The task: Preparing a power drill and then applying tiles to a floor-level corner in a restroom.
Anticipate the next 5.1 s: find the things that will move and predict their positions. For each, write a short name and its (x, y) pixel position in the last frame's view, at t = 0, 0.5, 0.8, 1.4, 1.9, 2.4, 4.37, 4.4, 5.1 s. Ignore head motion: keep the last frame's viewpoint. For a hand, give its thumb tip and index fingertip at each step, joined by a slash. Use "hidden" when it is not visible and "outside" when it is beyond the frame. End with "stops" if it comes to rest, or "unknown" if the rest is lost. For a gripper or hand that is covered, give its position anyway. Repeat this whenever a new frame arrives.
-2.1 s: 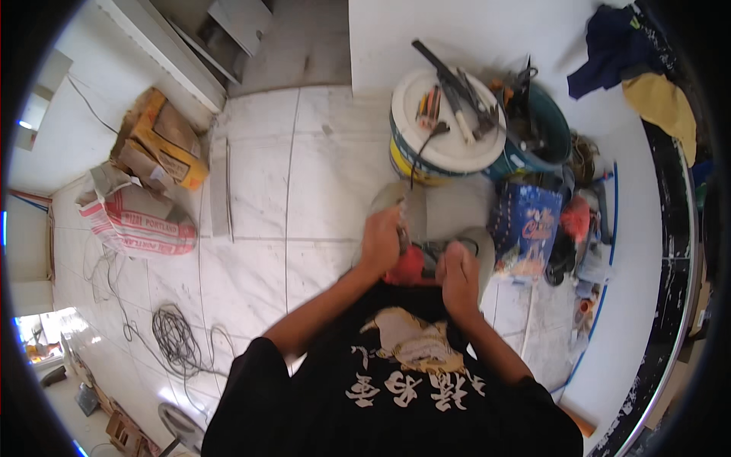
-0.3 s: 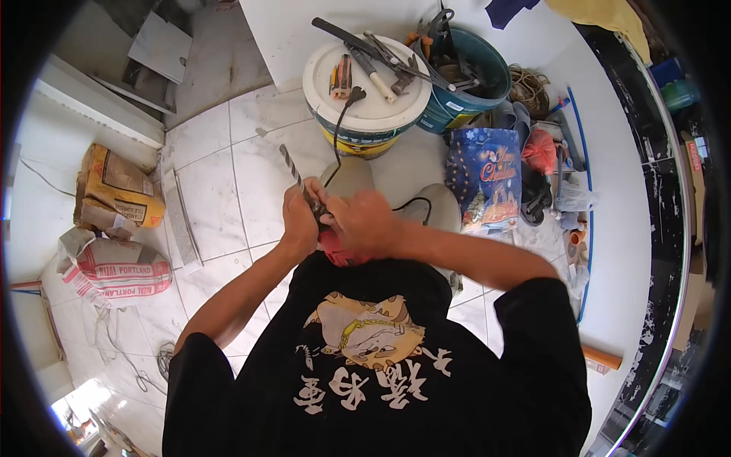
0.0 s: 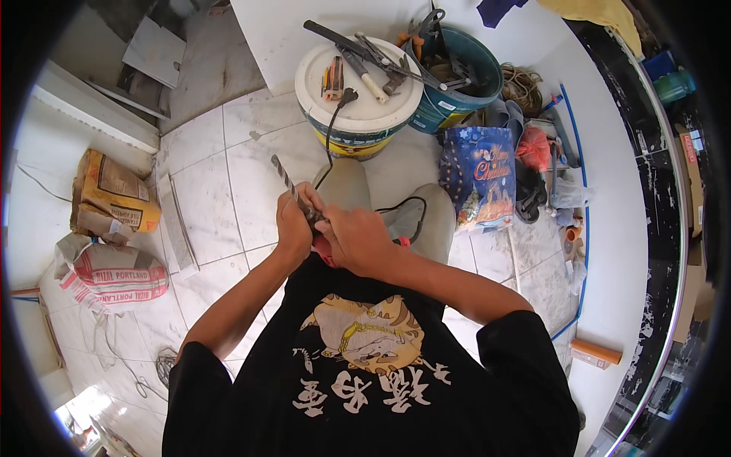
red corded power drill: (324, 246) (328, 252) (337, 253) (335, 248) (323, 249) (271, 284) (89, 396) (93, 405) hidden
left hand: (301, 196)/(314, 208) (309, 200)/(319, 216) (318, 193)/(329, 211) (307, 187)/(324, 203) (296, 200)/(302, 201) (286, 189)/(271, 183) unknown
right hand: (318, 227)/(329, 222) (325, 218)/(331, 229) (343, 206)/(340, 232) (337, 207)/(342, 220) (364, 179)/(362, 194) (337, 156)/(328, 183) (42, 161)/(41, 167) (33, 174)/(33, 181) unknown

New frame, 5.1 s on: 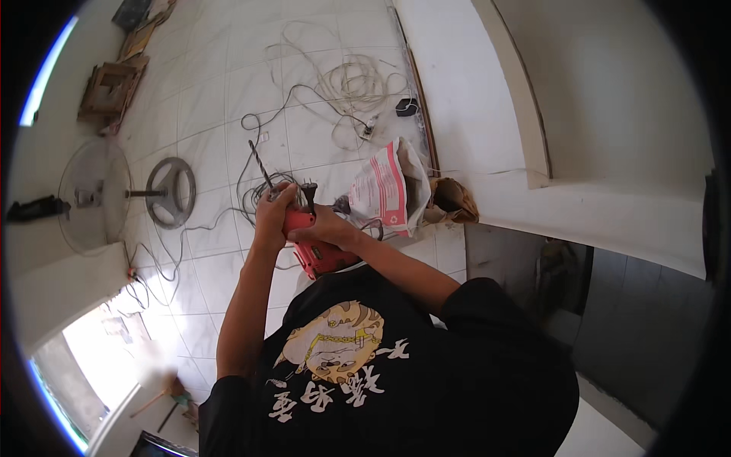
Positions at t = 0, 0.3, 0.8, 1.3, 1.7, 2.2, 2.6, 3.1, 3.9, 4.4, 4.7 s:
red corded power drill: (304, 232) (337, 205) (346, 197) (328, 184) (328, 184) (317, 199) (322, 267) (403, 367) (501, 322) (512, 314) (519, 311)
cream extension socket with black cord: (368, 131) (368, 131) (368, 131) (368, 131) (368, 131) (368, 136) (301, 150) (336, 246) (466, 237) (458, 234) (470, 239)
small white charger plug: hidden (383, 100) (373, 121) (374, 124) (366, 114) (368, 118) hidden hidden hidden hidden hidden
left hand: (294, 189)/(291, 184) (313, 153)/(312, 151) (366, 127)/(367, 122) (368, 131)/(369, 127) (364, 118)/(354, 117) (367, 144)/(364, 130) (301, 148)/(302, 139) (338, 241)/(329, 234) (459, 245)/(463, 228) (450, 241)/(455, 224) (462, 249)/(462, 238)
right hand: (294, 240)/(293, 224) (340, 201)/(332, 201) (352, 193)/(340, 200) (337, 177)/(322, 191) (335, 182)/(325, 189) (323, 194)/(314, 203) (329, 265)/(321, 266) (415, 373)/(405, 359) (508, 327)/(495, 315) (518, 318)/(506, 308) (524, 314)/(514, 304)

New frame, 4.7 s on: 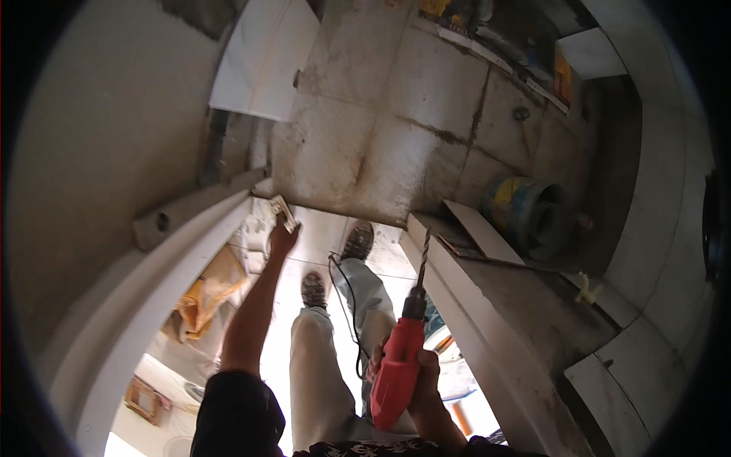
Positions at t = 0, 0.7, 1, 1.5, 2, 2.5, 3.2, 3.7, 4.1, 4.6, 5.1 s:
red corded power drill: (399, 366) outside hidden hidden (444, 22) (360, 87) outside outside outside outside outside
left hand: (297, 225)/(282, 210) (387, 288)/(381, 266) (439, 149)/(428, 145) (575, 26)/(566, 43) (385, 53)/(371, 39) (333, 110)/(326, 100) (270, 243)/(268, 243) (262, 226)/(261, 228) (261, 224)/(261, 224) (261, 219)/(255, 222) (262, 224)/(259, 227)
right hand: (425, 352)/(383, 345) outside unknown

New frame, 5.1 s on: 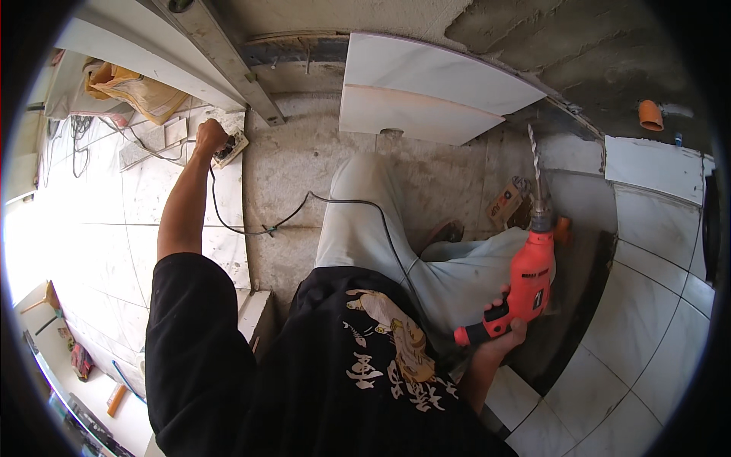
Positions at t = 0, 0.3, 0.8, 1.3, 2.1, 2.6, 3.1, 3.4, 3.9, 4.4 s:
red corded power drill: (531, 275) (529, 273) (535, 286) (527, 298) (527, 298) (530, 300) (523, 294) (520, 293) (523, 279) (504, 203)
smaller white tile with a round notch: (416, 115) (416, 115) (416, 115) (414, 116) (419, 130) (443, 133) (427, 117) (434, 126) (420, 115) (351, 130)
left hand: (220, 139)/(216, 137) (226, 141)/(222, 141) (250, 130)/(244, 125) (349, 112)/(357, 83) (367, 123)/(366, 116) (460, 95)/(438, 88) (492, 97)/(486, 71) (498, 114)/(497, 90) (436, 103)/(438, 64) (340, 116)/(347, 76)
right hand: (515, 321)/(515, 283) (515, 318)/(513, 281) (514, 330)/(517, 289) (494, 345)/(498, 307) (496, 335)/(503, 304) (505, 337)/(508, 308) (496, 332)/(502, 306) (496, 328)/(500, 302) (503, 319)/(503, 292) (485, 218)/(487, 211)

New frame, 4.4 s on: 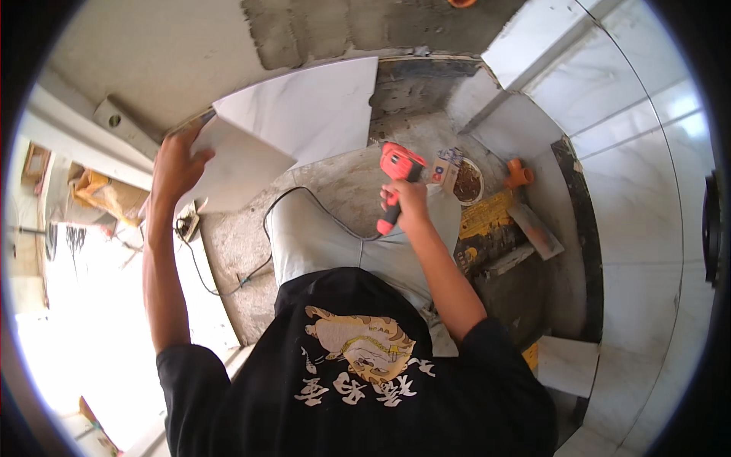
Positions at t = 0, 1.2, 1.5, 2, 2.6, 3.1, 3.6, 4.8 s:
red corded power drill: (401, 163) (429, 149) (434, 162) (443, 164) (451, 176) stops
smaller white tile with a round notch: (228, 163) (216, 191) (222, 201) (210, 208) (207, 197) (201, 188) (203, 180) (200, 172)
left hand: (207, 153)/(203, 129) (209, 170)/(207, 150) (219, 179)/(217, 161) (230, 171)/(236, 154) (210, 160)/(217, 137) (200, 151)/(201, 131) (202, 142)/(203, 122) (179, 224)/(176, 230)
right hand: (389, 186)/(391, 180) (425, 170)/(421, 168) (444, 196)/(434, 189) (453, 192)/(442, 181) (456, 206)/(445, 184) (458, 204)/(449, 192) stops

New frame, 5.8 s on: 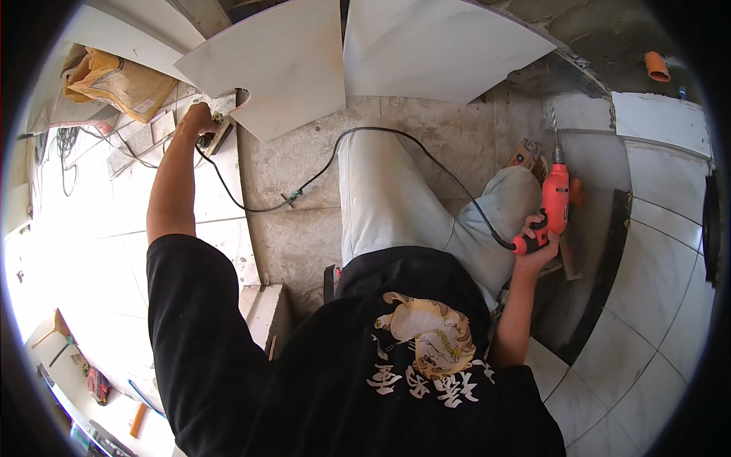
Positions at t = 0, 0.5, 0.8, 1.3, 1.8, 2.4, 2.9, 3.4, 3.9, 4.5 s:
red corded power drill: (555, 198) (550, 193) (551, 194) (550, 192) (548, 191) (549, 187) (551, 200) (541, 193) (513, 198) (520, 196)
cream extension socket with black cord: (216, 134) (209, 138) (212, 139) (214, 141) (204, 144) (198, 141) (214, 143) stops
left hand: (210, 131)/(202, 122) (208, 128)/(205, 126) (210, 130)/(206, 123) (212, 137)/(207, 127) (204, 136)/(201, 130) (209, 126)/(203, 129) (214, 147)/(210, 138) (514, 178)/(507, 159) (522, 182)/(512, 170) (529, 184)/(520, 169)
right hand: (552, 232)/(546, 210) (550, 229)/(543, 207) (549, 229)/(542, 207) (549, 228)/(542, 206) (549, 228)/(542, 206) (548, 224)/(542, 205) (539, 230)/(535, 211) (528, 237)/(522, 198) (503, 246)/(495, 212) (519, 239)/(505, 210)

